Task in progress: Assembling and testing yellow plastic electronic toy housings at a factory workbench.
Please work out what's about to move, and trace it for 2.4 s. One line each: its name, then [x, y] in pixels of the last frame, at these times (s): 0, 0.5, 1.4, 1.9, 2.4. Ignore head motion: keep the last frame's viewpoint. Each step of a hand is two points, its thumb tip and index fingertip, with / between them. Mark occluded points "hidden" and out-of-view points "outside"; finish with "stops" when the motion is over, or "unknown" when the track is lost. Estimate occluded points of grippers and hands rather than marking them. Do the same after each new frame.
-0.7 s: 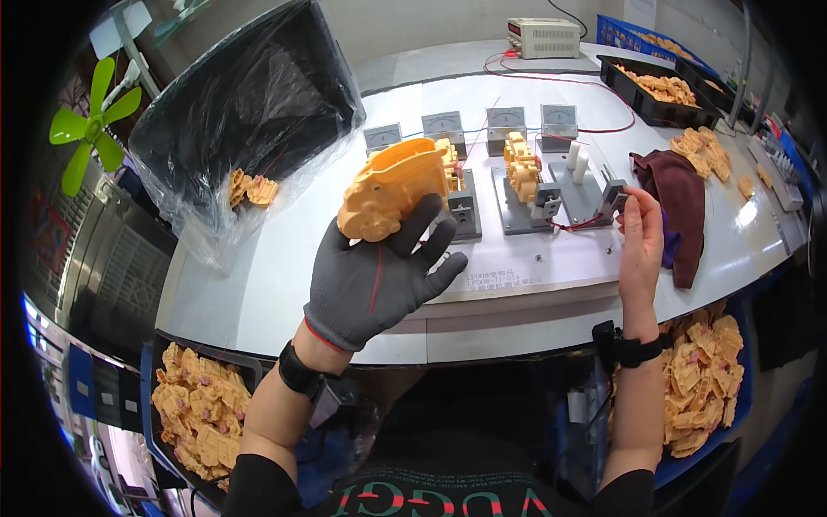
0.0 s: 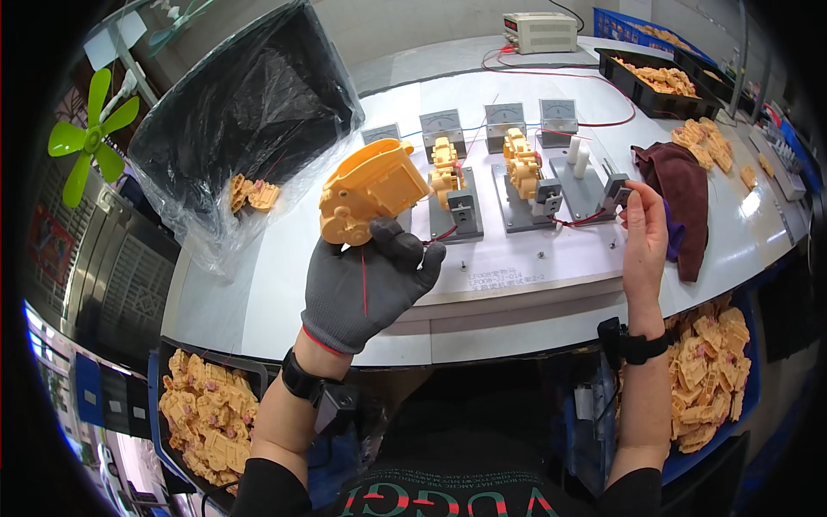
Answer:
yellow plastic toy gearbox housing: [370, 190] [365, 187] [386, 155] [494, 136] [557, 110]
left hand: [353, 212]/[381, 220] [346, 212]/[388, 194] [348, 178]/[409, 158] [442, 115]/[482, 129] [543, 84]/[554, 99]
right hand: [636, 198]/[627, 183] [634, 197]/[628, 185] [635, 198]/[627, 185] [622, 196]/[620, 196] [627, 201]/[621, 208]

